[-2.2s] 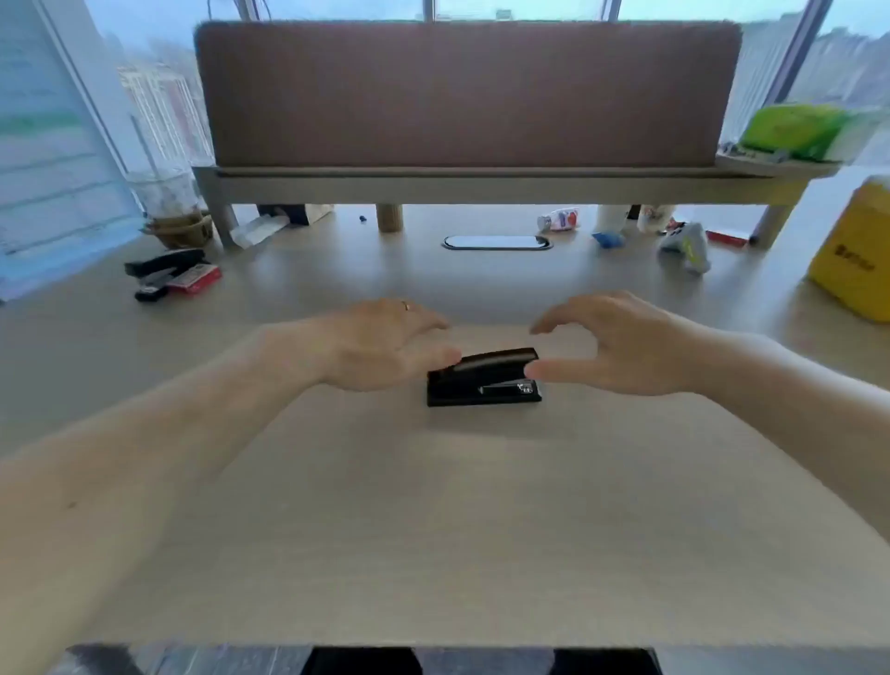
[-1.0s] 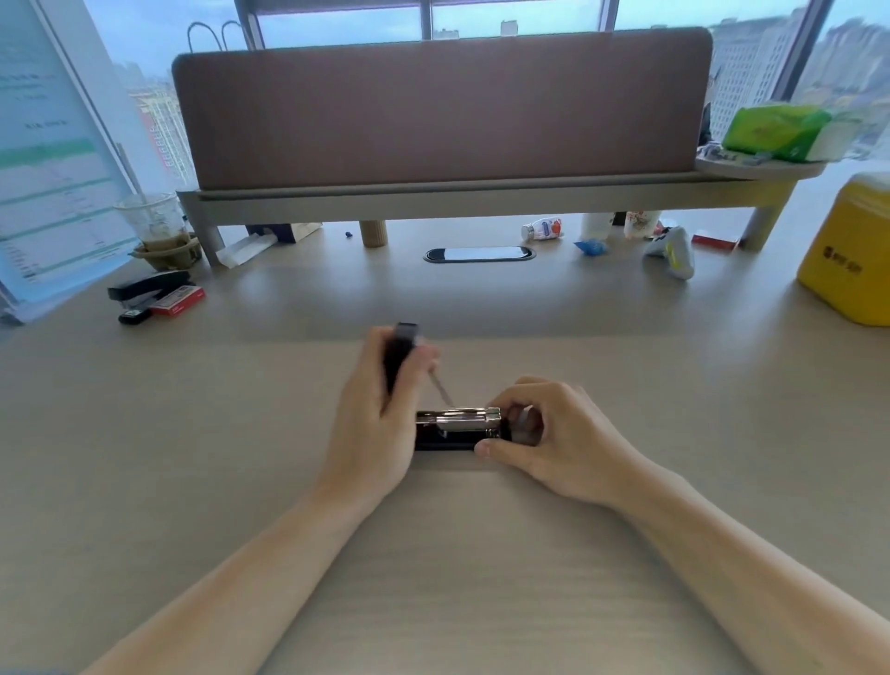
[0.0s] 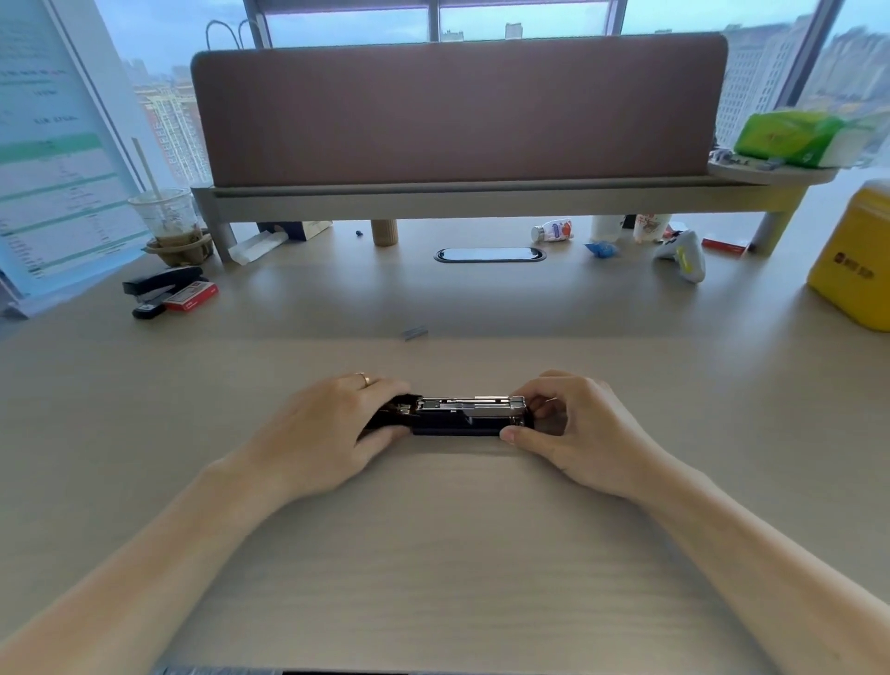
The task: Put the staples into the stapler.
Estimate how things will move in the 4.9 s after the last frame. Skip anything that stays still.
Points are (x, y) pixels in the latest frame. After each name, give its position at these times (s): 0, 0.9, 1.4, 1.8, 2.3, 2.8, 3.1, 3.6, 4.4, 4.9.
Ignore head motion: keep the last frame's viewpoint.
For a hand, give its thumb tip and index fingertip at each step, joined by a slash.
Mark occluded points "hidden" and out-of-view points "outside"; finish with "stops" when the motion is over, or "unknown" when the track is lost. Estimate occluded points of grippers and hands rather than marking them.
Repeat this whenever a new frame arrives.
strip of silver staples: (414, 334) (421, 332) (433, 324) (466, 352) (469, 347) (470, 345) (479, 343) (487, 387) (490, 390) hidden
left hand: (404, 427)/(412, 399) (414, 330)/(409, 317) (418, 330)/(424, 312) (456, 355)/(465, 340) (440, 315)/(448, 320) (457, 343)/(464, 350) (472, 356)/(477, 343) (480, 392)/(487, 386) (483, 396)/(489, 389) (480, 404)/(475, 392)
right hand: (505, 433)/(507, 418) (500, 423)/(498, 402) (518, 336)/(503, 351) (477, 359)/(475, 345) (484, 353)/(485, 344) (478, 352)/(477, 336) (485, 352)/(485, 347) (495, 413)/(499, 391) stops

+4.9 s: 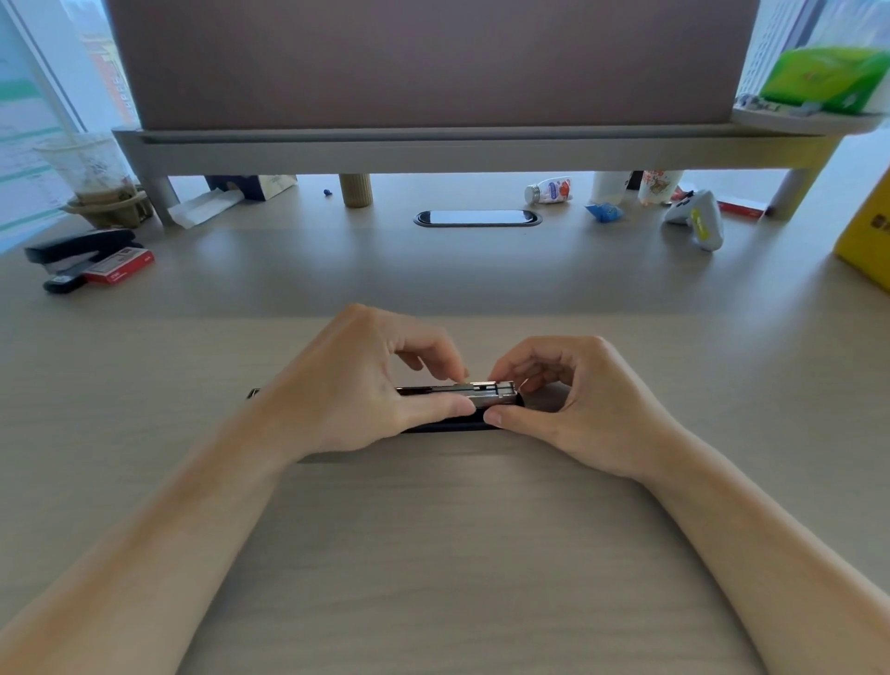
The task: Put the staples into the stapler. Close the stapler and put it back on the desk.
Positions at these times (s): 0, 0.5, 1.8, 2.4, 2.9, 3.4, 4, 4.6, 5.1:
black stapler: (453, 408) (457, 405) (430, 402) (461, 398) (485, 392) (454, 394) (374, 290) (400, 227) (404, 220)
left hand: (468, 404)/(461, 388) (463, 411)/(458, 400) (389, 361)/(397, 313) (497, 315)/(462, 384) (497, 319)/(460, 386) (450, 415)/(444, 365) (371, 307)/(335, 292) (396, 239)/(378, 228) (407, 223)/(385, 203)
right hand: (486, 412)/(493, 384) (486, 413)/(495, 385) (484, 409)/(496, 394) (479, 412)/(497, 353) (481, 412)/(496, 343) (471, 440)/(484, 354) (456, 428)/(468, 328) (443, 376)/(450, 300) (441, 378)/(446, 302)

